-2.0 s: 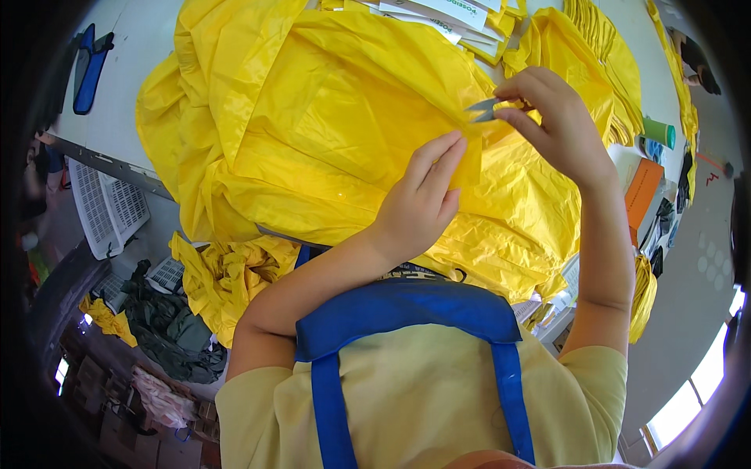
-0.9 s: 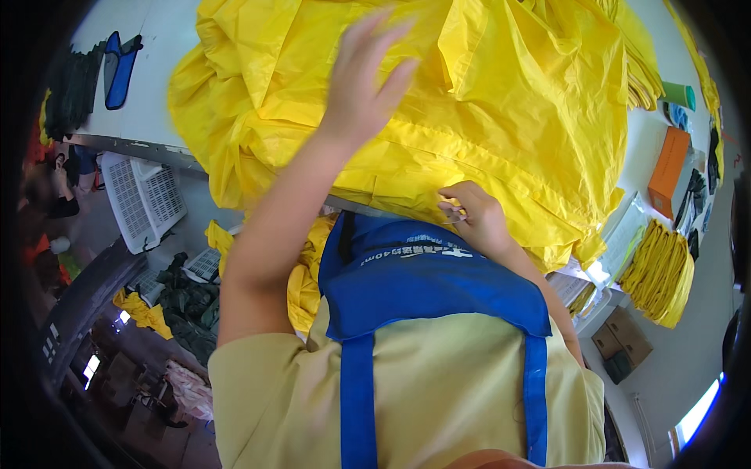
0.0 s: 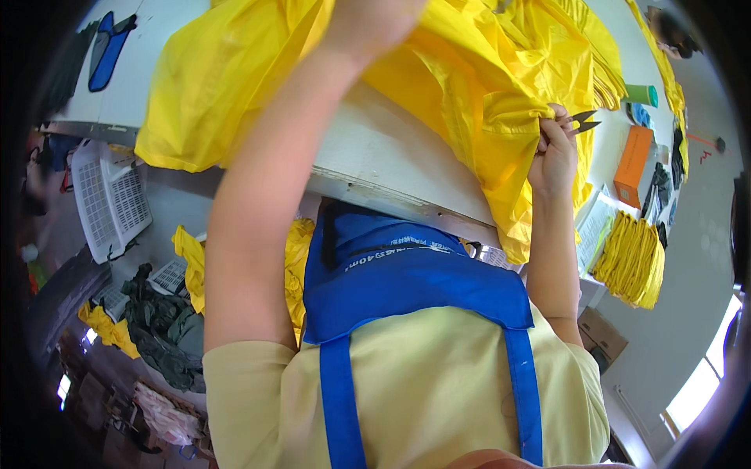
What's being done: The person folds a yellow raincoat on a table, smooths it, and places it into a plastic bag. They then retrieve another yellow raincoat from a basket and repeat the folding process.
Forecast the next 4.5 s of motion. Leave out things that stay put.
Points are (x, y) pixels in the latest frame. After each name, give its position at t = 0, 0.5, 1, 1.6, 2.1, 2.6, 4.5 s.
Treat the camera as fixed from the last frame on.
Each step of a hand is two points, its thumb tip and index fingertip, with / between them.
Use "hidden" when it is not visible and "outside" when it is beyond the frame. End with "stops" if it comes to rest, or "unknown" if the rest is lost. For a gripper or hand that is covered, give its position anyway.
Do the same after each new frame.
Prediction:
yellow raincoat: (411, 64) (407, 85) (405, 85) (421, 71) (397, 73) (371, 66) (462, 30)
small thread snips: (580, 122) (579, 173) (560, 210) (602, 127) (607, 185) (597, 184) (597, 184)
left hand: outside (478, 203)/(481, 197) (458, 168)/(444, 134) (281, 129)/(256, 79) (225, 154)/(182, 155) (144, 175)/(146, 174) unknown
right hand: (539, 118)/(544, 109) (539, 151)/(541, 152) (526, 170)/(523, 175) (566, 113)/(570, 108) (595, 178)/(596, 178) (516, 221)/(499, 221) (677, 258)/(679, 248)

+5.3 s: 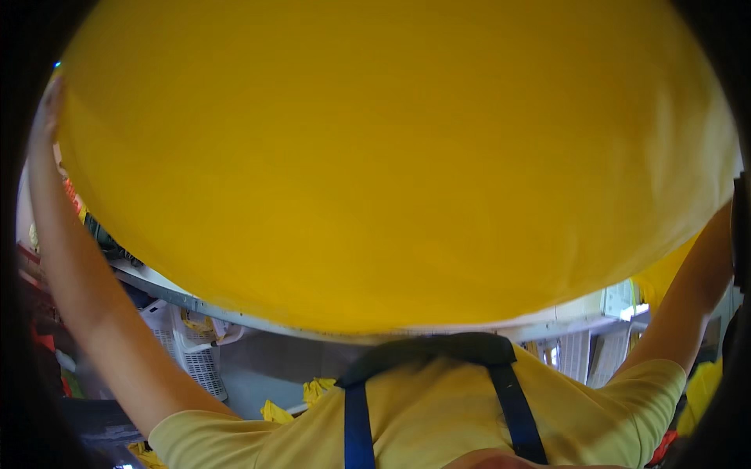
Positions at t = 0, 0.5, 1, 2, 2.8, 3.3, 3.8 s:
yellow raincoat: (387, 170) (417, 178) (413, 215) (414, 218) (457, 230) (468, 229) (479, 236)

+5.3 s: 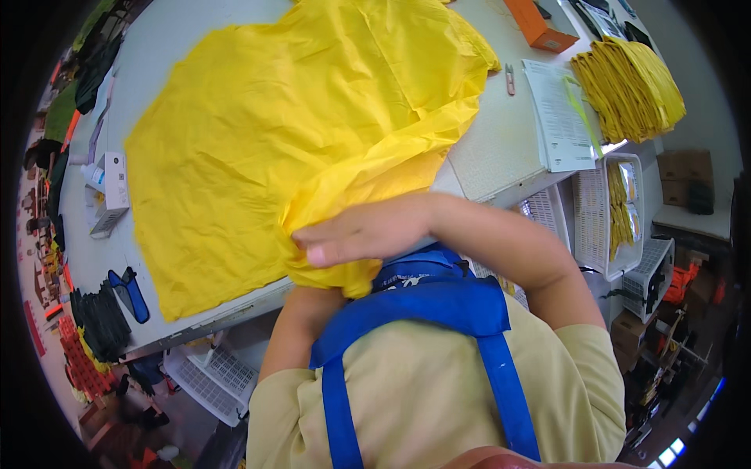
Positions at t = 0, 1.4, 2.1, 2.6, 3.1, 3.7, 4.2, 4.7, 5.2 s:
yellow raincoat: (311, 147) (257, 189) (233, 231) (229, 224) (224, 229) (236, 199) (266, 188) (259, 197) (272, 198)
left hand: (414, 218)/(409, 186) (234, 259)/(222, 253) (269, 277)/(258, 265) (267, 281)/(257, 252) (239, 276)/(250, 257) (264, 268)/(248, 256) (223, 253)/(229, 260) (230, 280)/(232, 284) (204, 321)/(194, 331)
right hand: (335, 250)/(313, 236) (370, 227)/(352, 206) (284, 207)/(277, 201) (300, 186)/(285, 195) (309, 194)/(295, 189) (294, 251)/(285, 233) unknown

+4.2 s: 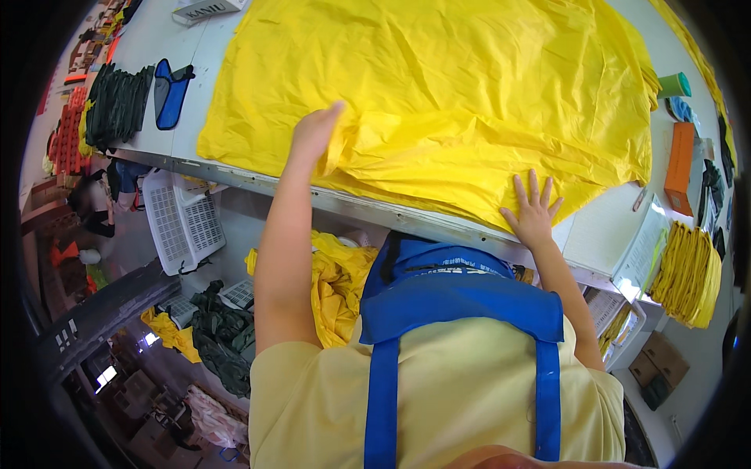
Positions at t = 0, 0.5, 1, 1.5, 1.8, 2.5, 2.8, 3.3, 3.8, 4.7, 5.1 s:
yellow raincoat: (434, 100) (425, 101) (408, 107) (406, 110) (406, 74) (472, 75) (475, 73) (448, 139) (469, 139) (492, 109) (486, 126)
left hand: (340, 114)/(333, 124) (327, 143)/(319, 148) (239, 157)/(218, 159) (198, 173)/(195, 170) (167, 118)/(167, 115) (403, 105)/(407, 76) (338, 126)/(354, 102) (345, 195)/(354, 171) (469, 108)/(474, 87) (545, 142)/(551, 132) (466, 93)/(454, 79)

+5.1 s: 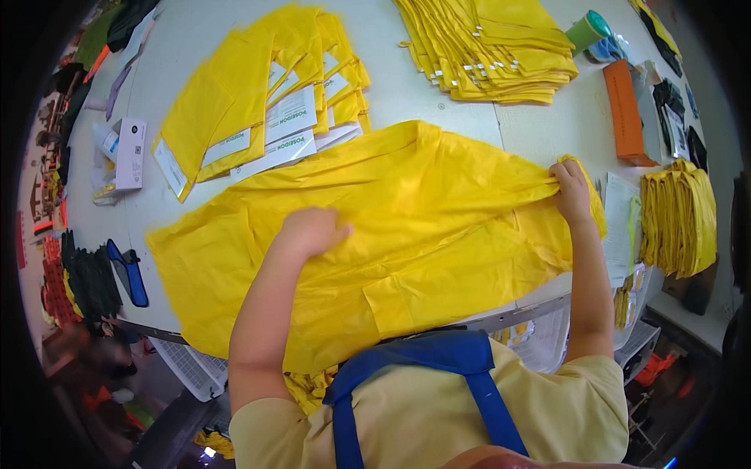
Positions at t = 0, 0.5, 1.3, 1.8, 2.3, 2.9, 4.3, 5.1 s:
yellow raincoat: (381, 240) (401, 239) (408, 234) (396, 234) (335, 258) (308, 310) (372, 278) (377, 295)
left hand: (347, 219)/(334, 201) (431, 142)/(422, 136) (427, 144)/(423, 149) (406, 111)/(400, 91) (291, 255)/(270, 239) (319, 302)/(324, 287) (299, 300)/(268, 271) (394, 286)/(376, 258)
right hand: (553, 185)/(550, 175) (559, 189)/(560, 188) (559, 203)/(562, 203) (544, 194)/(535, 185) (345, 266)/(332, 228) (368, 285)/(373, 230) (440, 203)/(440, 173) (620, 165)/(614, 162)

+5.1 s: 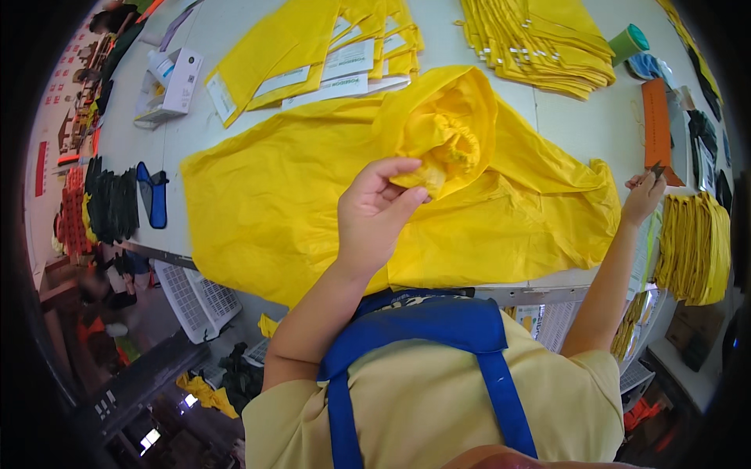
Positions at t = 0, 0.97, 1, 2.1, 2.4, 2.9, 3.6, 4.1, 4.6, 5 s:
yellow raincoat: (405, 199) (374, 214) (374, 214) (386, 195) (369, 195) (354, 191) (343, 184) (351, 196) (344, 248) (404, 237)
small thread snips: (655, 174) (446, 205) (445, 206) (592, 133) stops
left hand: (423, 194)/(412, 164) (410, 208)/(393, 177) (412, 210)/(395, 177) (271, 181)/(263, 173) (272, 196)/(277, 187) (259, 138)/(254, 127) (269, 144)/(265, 143) (278, 114)/(277, 108) (290, 296)/(287, 291) (307, 288)/(321, 273)
right hand: (649, 171)/(644, 167) (444, 219)/(455, 200) (441, 220)/(455, 201) (518, 95)/(522, 76) (468, 95)/(467, 91) (458, 80)/(458, 62) (445, 79)/(450, 53) (488, 98)/(490, 89) (515, 280)/(511, 275) (592, 187)/(589, 169)

